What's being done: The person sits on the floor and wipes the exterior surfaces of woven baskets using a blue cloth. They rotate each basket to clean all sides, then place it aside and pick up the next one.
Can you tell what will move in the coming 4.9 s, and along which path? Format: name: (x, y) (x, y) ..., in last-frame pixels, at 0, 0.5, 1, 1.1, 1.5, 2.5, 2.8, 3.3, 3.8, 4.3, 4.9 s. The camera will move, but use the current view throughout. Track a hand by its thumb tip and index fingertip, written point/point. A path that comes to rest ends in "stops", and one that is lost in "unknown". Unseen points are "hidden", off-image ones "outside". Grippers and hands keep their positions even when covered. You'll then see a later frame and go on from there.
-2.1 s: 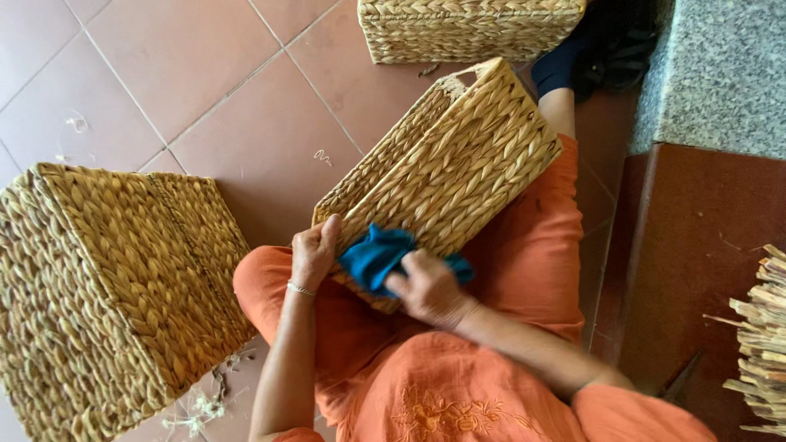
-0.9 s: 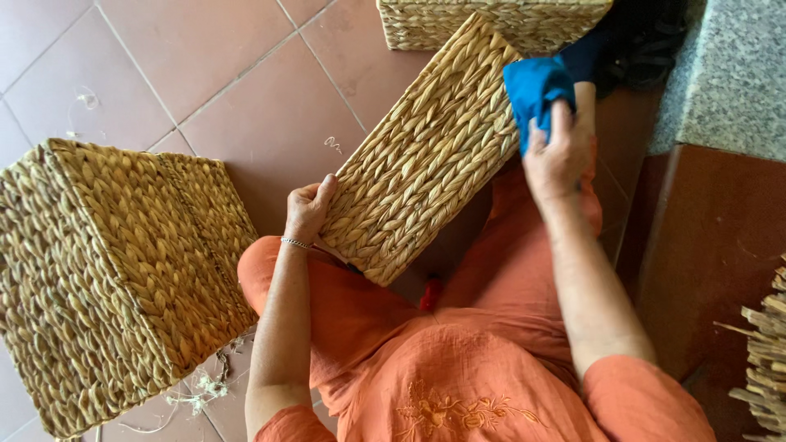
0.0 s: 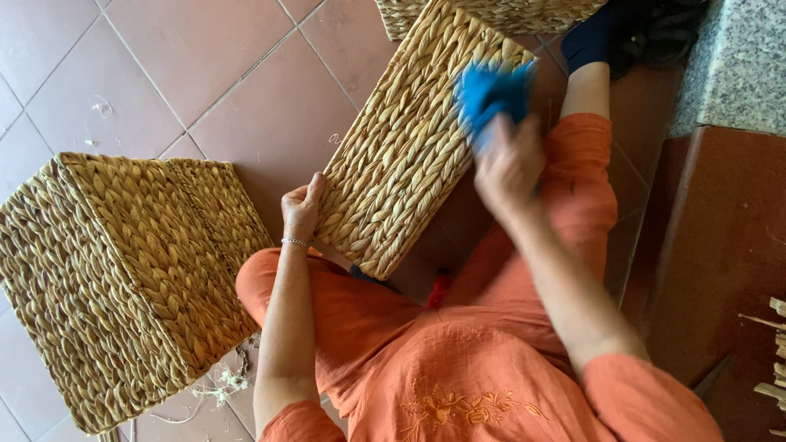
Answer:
rectangular woven basket: (418, 141) (419, 139) (416, 145) (410, 143) (426, 156) (426, 150) (423, 150) (427, 146) stops
blue cloth: (494, 98) (450, 158) (532, 53) (529, 51) (534, 51) (412, 165) (458, 67) (418, 166) (391, 216) (405, 67) (434, 181)
left hand: (321, 176)/(328, 186) (301, 181)/(299, 185) (346, 241)/(317, 236) (340, 238)/(317, 234) (305, 217)/(318, 220) (327, 224)/(332, 224) (328, 223)/(334, 228) (329, 223)/(340, 224) (333, 225)/(343, 228) (331, 221)/(332, 223) (332, 224)/(339, 222)
right hand: (485, 134)/(491, 123) (465, 168)/(469, 167) (545, 47)/(545, 37) (539, 47)/(542, 37) (526, 42)/(543, 37) (413, 175)/(423, 182) (452, 91)/(448, 84) (449, 154)/(445, 180) (373, 229)/(371, 222) (409, 50)/(409, 39) (432, 204)/(429, 212)

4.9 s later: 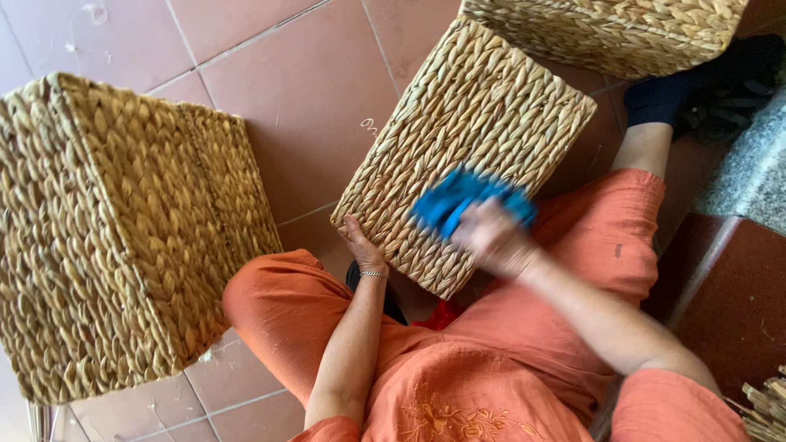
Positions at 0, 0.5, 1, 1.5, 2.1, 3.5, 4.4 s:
rectangular woven basket: (464, 157) (455, 157) (444, 159) (448, 151) (454, 159) (468, 150) (460, 148)
blue cloth: (467, 201) (512, 186) (542, 108) (423, 254) (526, 53) (460, 202) (503, 140)
left hand: (343, 215)/(346, 210) (341, 213)/(344, 210) (339, 203)/(339, 206) (342, 201)/(330, 212) (343, 208)/(330, 220) (343, 204)/(338, 199) (337, 203)/(335, 196)
right hand: (459, 224)/(453, 231) (490, 208)/(499, 199) (531, 135)/(530, 119) (430, 283)/(418, 280) (490, 74)/(506, 38) (471, 224)/(471, 227) (514, 148)/(504, 143)

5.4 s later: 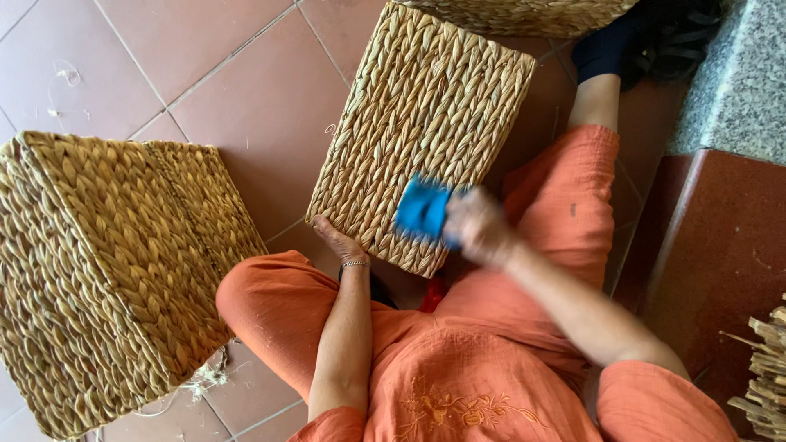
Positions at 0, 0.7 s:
blue cloth: (426, 211) (412, 263)
right hand: (443, 214)/(442, 224) (421, 262)/(411, 265)

